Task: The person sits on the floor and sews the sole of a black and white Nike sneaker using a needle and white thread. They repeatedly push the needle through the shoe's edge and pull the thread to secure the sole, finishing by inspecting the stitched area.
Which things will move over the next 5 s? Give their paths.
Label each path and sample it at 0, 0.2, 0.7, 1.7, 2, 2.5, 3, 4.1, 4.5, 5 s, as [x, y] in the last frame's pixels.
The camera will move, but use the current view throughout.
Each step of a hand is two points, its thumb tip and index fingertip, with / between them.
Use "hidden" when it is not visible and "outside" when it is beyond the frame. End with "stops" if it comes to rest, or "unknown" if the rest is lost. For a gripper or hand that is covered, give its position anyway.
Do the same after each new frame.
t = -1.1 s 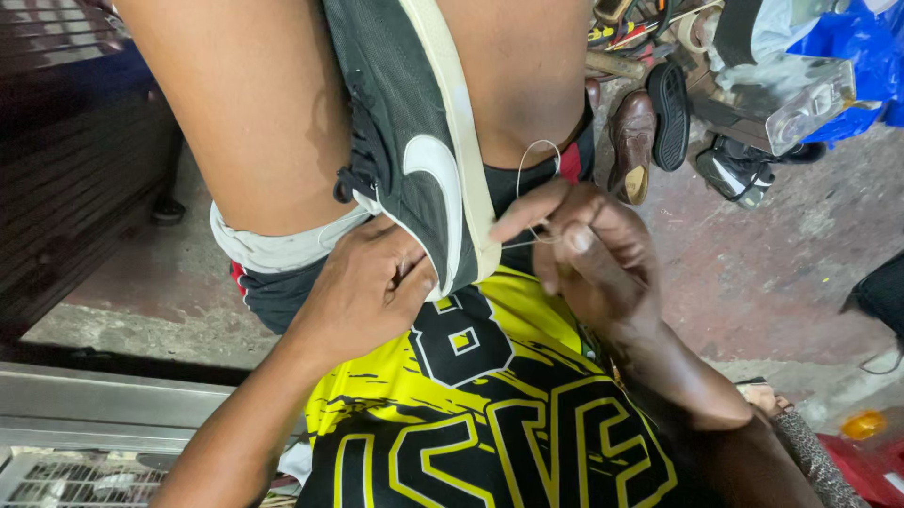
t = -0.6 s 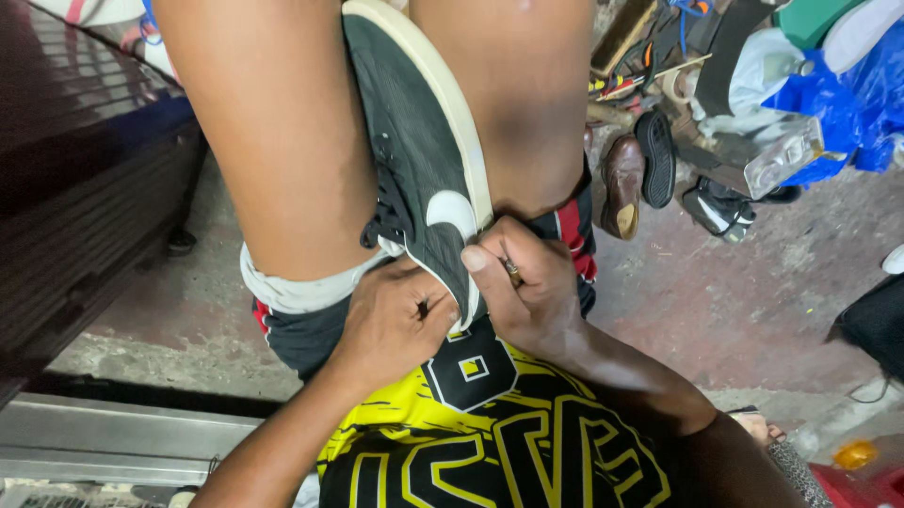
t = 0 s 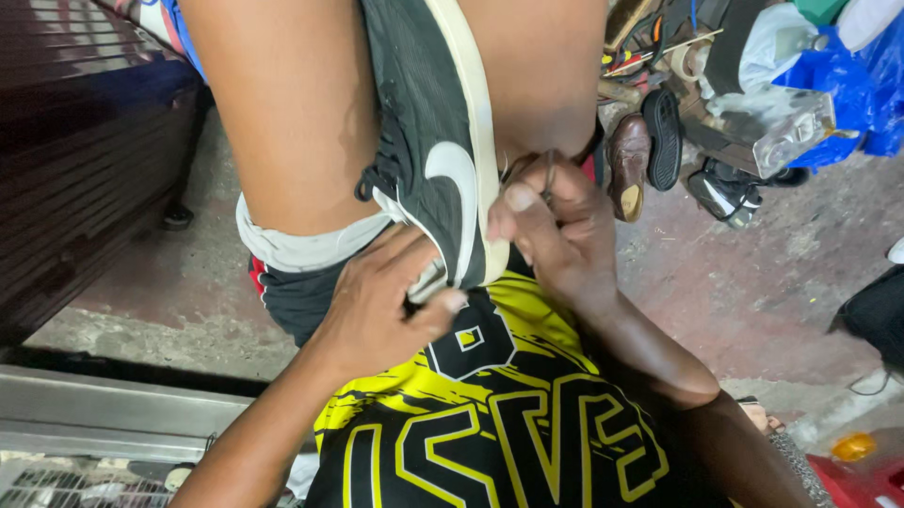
black and white Nike sneaker: [435, 134] [426, 163] [502, 118] [533, 10] outside outside outside outside outside outside
wooden-handled sewing awl: [548, 200] [543, 202] [530, 205] [526, 129] [537, 129] [569, 115] hidden hidden hidden hidden
left hand: [438, 291]/[444, 257] [461, 306]/[425, 299] [560, 112]/[500, 113] outside outside [549, 27]/[537, 10] [552, 10]/[546, 12] outside outside outside
right hand: [518, 194]/[515, 219] [535, 213]/[531, 220] [588, 98]/[498, 110] [601, 22]/[497, 14] [607, 28]/[523, 26] [636, 29]/outside [662, 32]/outside [655, 42]/outside [643, 64]/[604, 27] [669, 88]/[602, 20]

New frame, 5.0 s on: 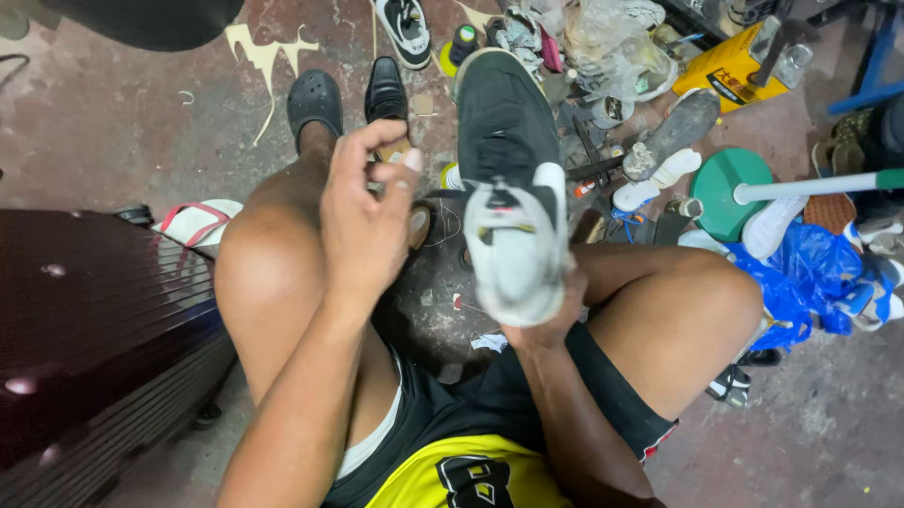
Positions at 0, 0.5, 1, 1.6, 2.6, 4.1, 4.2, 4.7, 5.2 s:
black and white Nike sneaker: [511, 176] [555, 171] [563, 175] [535, 181] hidden [449, 67] [451, 68] [532, 27] [516, 95]
left hand: [415, 160]/[409, 137] [479, 223]/[484, 213] [499, 246]/[518, 216] [499, 209]/[498, 200] [384, 148]/[384, 125] [427, 135]/[434, 106] [431, 135]/[438, 102] [507, 191]/[525, 166] [477, 167]/[489, 124]
right hand: [556, 252]/[510, 219] [550, 262]/[551, 211] [547, 273]/[569, 207] [556, 242]/[529, 209] [444, 240]/[449, 212] [409, 273]/[420, 290] [414, 267]/[419, 283] [423, 295]/[423, 285] [491, 358]/[480, 338]

